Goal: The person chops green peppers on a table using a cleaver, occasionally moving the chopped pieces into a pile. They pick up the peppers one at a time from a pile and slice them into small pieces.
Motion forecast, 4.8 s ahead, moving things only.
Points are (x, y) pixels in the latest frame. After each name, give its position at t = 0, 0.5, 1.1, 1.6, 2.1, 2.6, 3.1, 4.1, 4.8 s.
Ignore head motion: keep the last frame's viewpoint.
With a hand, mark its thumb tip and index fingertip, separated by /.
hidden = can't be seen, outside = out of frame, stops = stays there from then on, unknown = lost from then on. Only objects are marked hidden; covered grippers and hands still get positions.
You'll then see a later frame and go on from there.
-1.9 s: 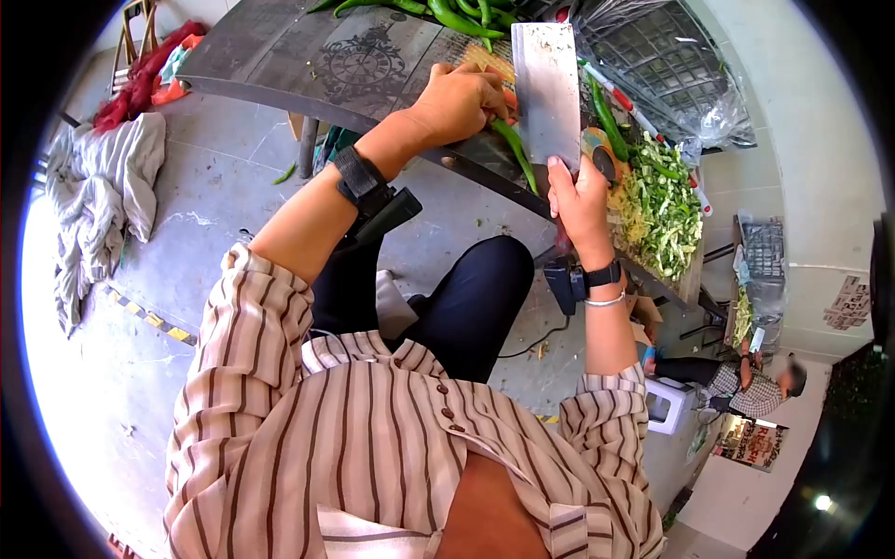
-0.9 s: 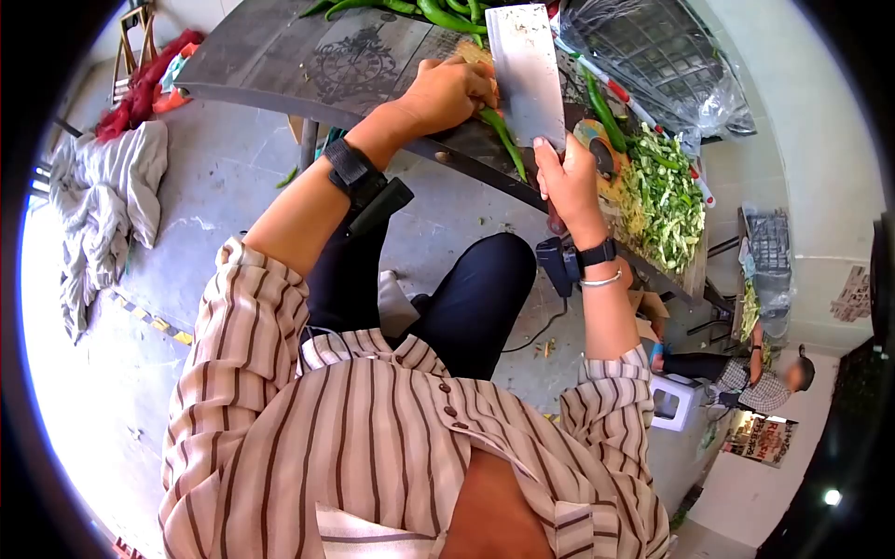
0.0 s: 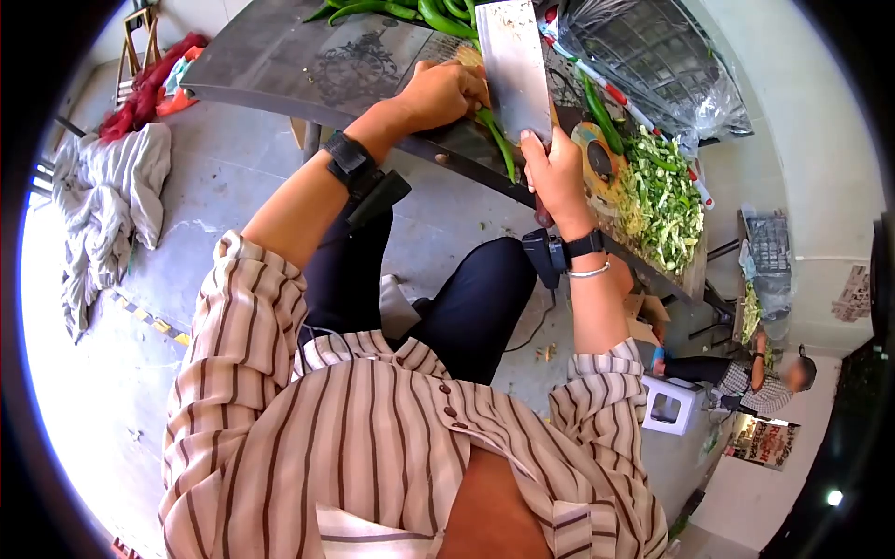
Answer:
steel cleaver with red-brown handle: (515, 75) (512, 76) (502, 68) (503, 63) (506, 64) (498, 66) (471, 59) (511, 77) (550, 97)
long green chili pepper: (501, 140) (499, 138) (498, 137) (496, 139) (496, 125) (495, 125) (493, 123) (506, 136) (511, 149)
left hand: (472, 107)/(480, 105) (468, 109)/(477, 102) (467, 108)/(472, 100) (466, 123)/(474, 115) (492, 163)/(501, 156) (493, 164)/(499, 158) (491, 165)/(503, 157) (483, 127)/(496, 119) (503, 130)/(510, 118)
right hand: (524, 134)/(528, 147) (521, 135)/(526, 148) (516, 126)/(522, 137) (510, 120)/(513, 126) (512, 118)/(516, 122) (510, 118)/(513, 117) (497, 99)/(475, 94) (530, 125)/(518, 127) (542, 139)/(542, 145)

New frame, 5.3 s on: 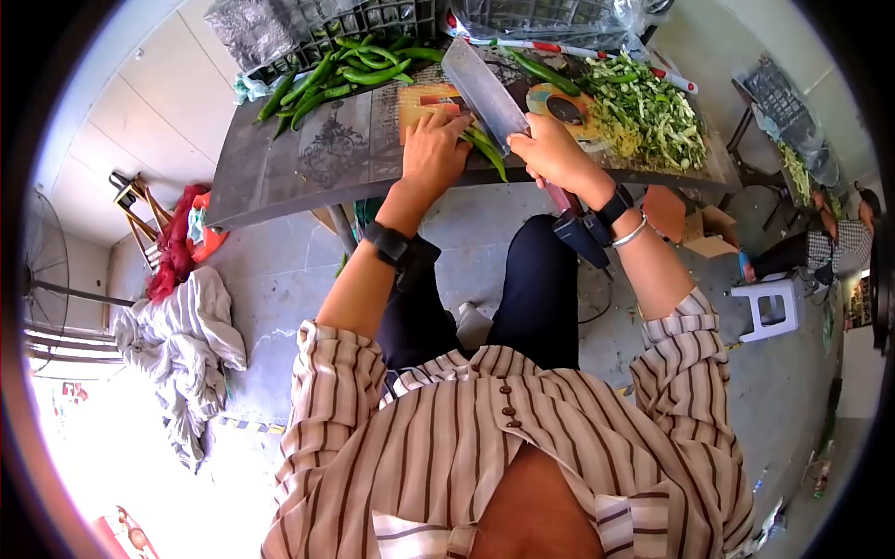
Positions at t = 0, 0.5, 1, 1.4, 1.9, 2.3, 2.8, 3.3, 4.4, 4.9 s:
steel cleaver with red-brown handle: (485, 96) (485, 100) (485, 100) (510, 80) (510, 92) (508, 109) (530, 150) (529, 155) (603, 159) (585, 157)
long green chili pepper: (488, 150) (488, 146) (490, 148) (467, 139) (467, 144) stops
left hand: (467, 142)/(469, 119) (468, 138)/(468, 116) (465, 139)/(468, 125) (444, 143)/(437, 133) (452, 143)/(456, 139) (456, 153)/(457, 150) (453, 152)/(455, 154) (453, 153)/(453, 156) (452, 158)/(461, 139) (449, 148)/(454, 141)
right hand: (511, 138)/(518, 144) (513, 142)/(520, 148) (509, 141)/(515, 148) (521, 126)/(526, 136) (527, 140)/(534, 150) (534, 156)/(543, 165) (584, 183)/(595, 176) (591, 180)/(601, 174) (649, 202)/(657, 203) (631, 206)/(644, 208)

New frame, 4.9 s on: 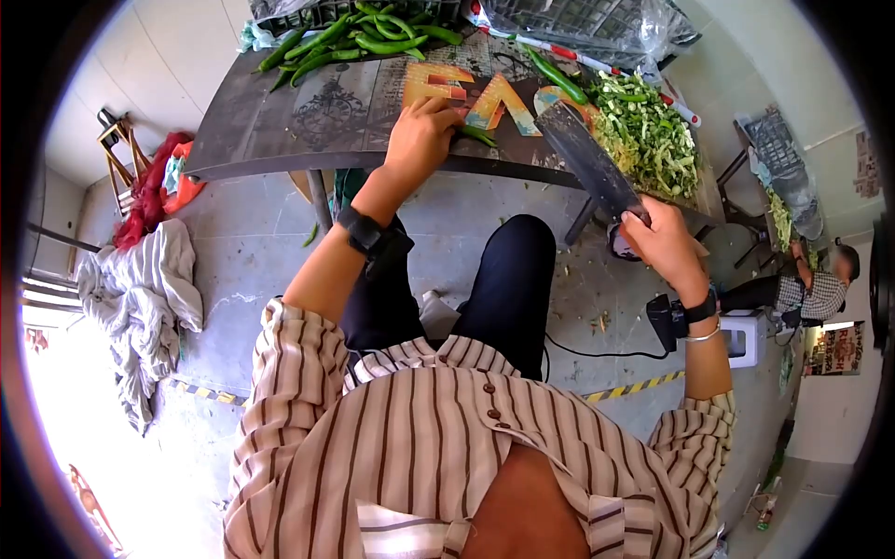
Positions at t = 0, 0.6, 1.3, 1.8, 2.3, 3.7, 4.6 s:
steel cleaver with red-brown handle: (589, 162) (544, 136) (534, 150) (544, 152) (539, 154) (487, 128) (485, 91)
long green chili pepper: (468, 133) (468, 140) (475, 137) (487, 145) (488, 146) (478, 148) (479, 145)
left hand: (455, 128)/(461, 122) (457, 141)/(465, 130) (463, 138)/(470, 127) (477, 144)/(490, 136) (475, 145)/(488, 140) (470, 144)/(474, 143) (470, 145)/(472, 142)
right hand: (625, 216)/(637, 221) (573, 182)/(585, 195) (563, 197)/(572, 204) (571, 201)/(577, 210) (568, 203)/(573, 210) (529, 161)/(542, 168) (514, 126)/(518, 130)

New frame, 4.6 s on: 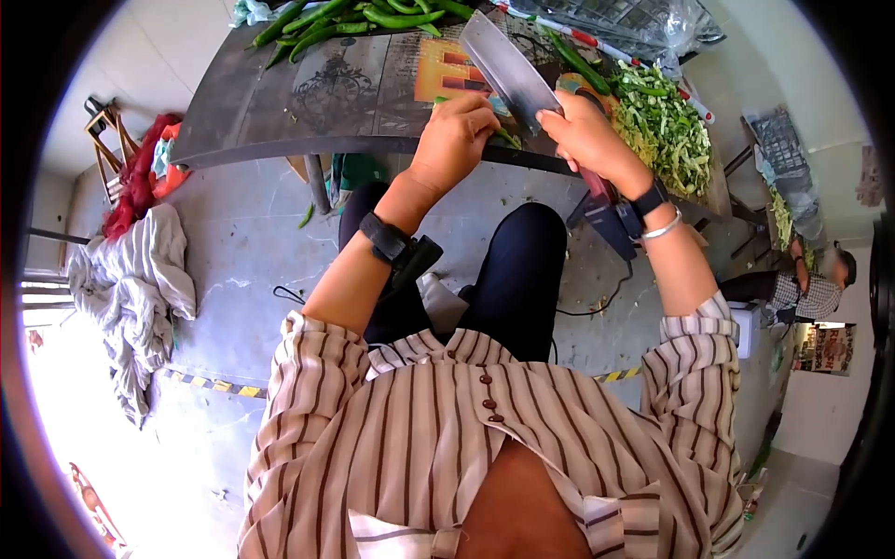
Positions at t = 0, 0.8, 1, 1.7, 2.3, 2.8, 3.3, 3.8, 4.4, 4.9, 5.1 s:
steel cleaver with red-brown handle: (509, 74) (473, 70) (495, 57) (509, 73) (495, 76) (498, 70) (476, 89) (472, 86) (486, 62) (464, 88) (464, 83)
long green chili pepper: (499, 130) (502, 131) (502, 125) (500, 127) (496, 127) (485, 125) stops
left hand: (490, 129)/(492, 126) (489, 128)/(492, 125) (489, 127)/(491, 122) (489, 129)/(492, 125) (491, 126)/(496, 119) (470, 122)/(473, 118) stops
right hand: (539, 113)/(540, 116) (508, 110)/(517, 118) (524, 97)/(528, 103) (538, 116)/(543, 121) (524, 119)/(528, 129) (533, 112)/(537, 122) (519, 123)/(532, 131) (514, 121)/(521, 127) (523, 97)/(529, 104) (511, 118)/(522, 125) (508, 115)/(517, 124)

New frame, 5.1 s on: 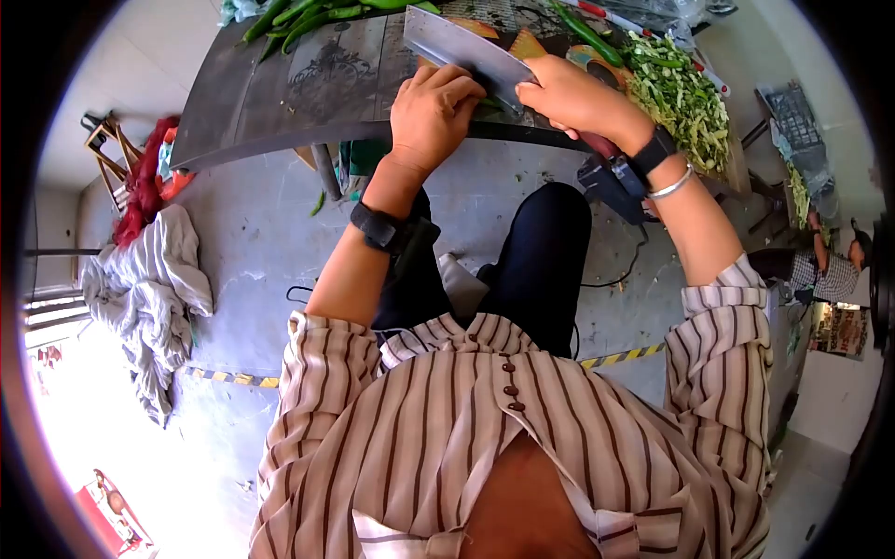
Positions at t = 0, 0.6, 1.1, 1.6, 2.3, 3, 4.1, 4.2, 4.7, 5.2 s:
steel cleaver with red-brown handle: (467, 59) (446, 47) (465, 57) (449, 48) (463, 55) (445, 61) (439, 56) (423, 46) (447, 44) (429, 64)
long green chili pepper: (489, 103) (482, 103) (481, 99) (478, 102) (471, 99) (474, 102) (470, 103) (467, 100) stops
left hand: (475, 97)/(478, 93) (474, 97)/(478, 90) (470, 97)/(472, 88) (470, 99)/(472, 90) (459, 98)/(462, 86) (459, 100)/(459, 89) (454, 103)/(455, 91) (452, 102)/(453, 89) (442, 104)/(446, 90) (442, 104)/(446, 92)
right hand: (517, 89)/(526, 98) (492, 80)/(494, 83) (518, 90)/(522, 94) (497, 82)/(499, 87) (512, 87)/(518, 97) (497, 90)/(503, 94) (492, 89)/(497, 94) (477, 80)/(479, 82) (501, 76)/(506, 82) (490, 86)/(507, 92)

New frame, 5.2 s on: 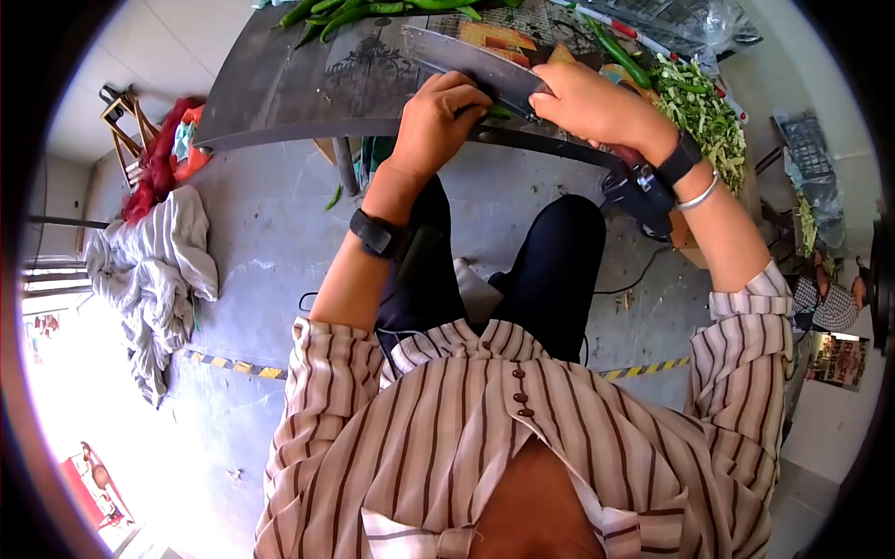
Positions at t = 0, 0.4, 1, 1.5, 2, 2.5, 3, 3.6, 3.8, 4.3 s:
steel cleaver with red-brown handle: (474, 70) (465, 52) (468, 73) (470, 56) (453, 61) (464, 66) (453, 41) (618, 126) (623, 150) (569, 134)
long green chili pepper: (496, 112) (497, 111) (495, 113) (491, 111) (492, 115) (491, 113) (492, 111) (516, 98) (516, 98) (537, 98)
left hand: (480, 110)/(485, 99) (478, 110)/(486, 98) (475, 110)/(481, 99) (472, 109)/(479, 99) (474, 107)/(480, 100) (474, 107)/(480, 99) (475, 109)/(481, 104) (458, 112)/(451, 61) (463, 107)/(463, 68) (516, 105)/(520, 82)
right hand: (532, 98)/(547, 106) (512, 82)/(523, 86) (534, 99)/(543, 106) (525, 88)/(540, 96) (504, 92)/(515, 102) (520, 96)/(535, 104) (496, 78)/(496, 82) (626, 167)/(614, 177) (630, 190)/(617, 199) (578, 175)/(570, 186)

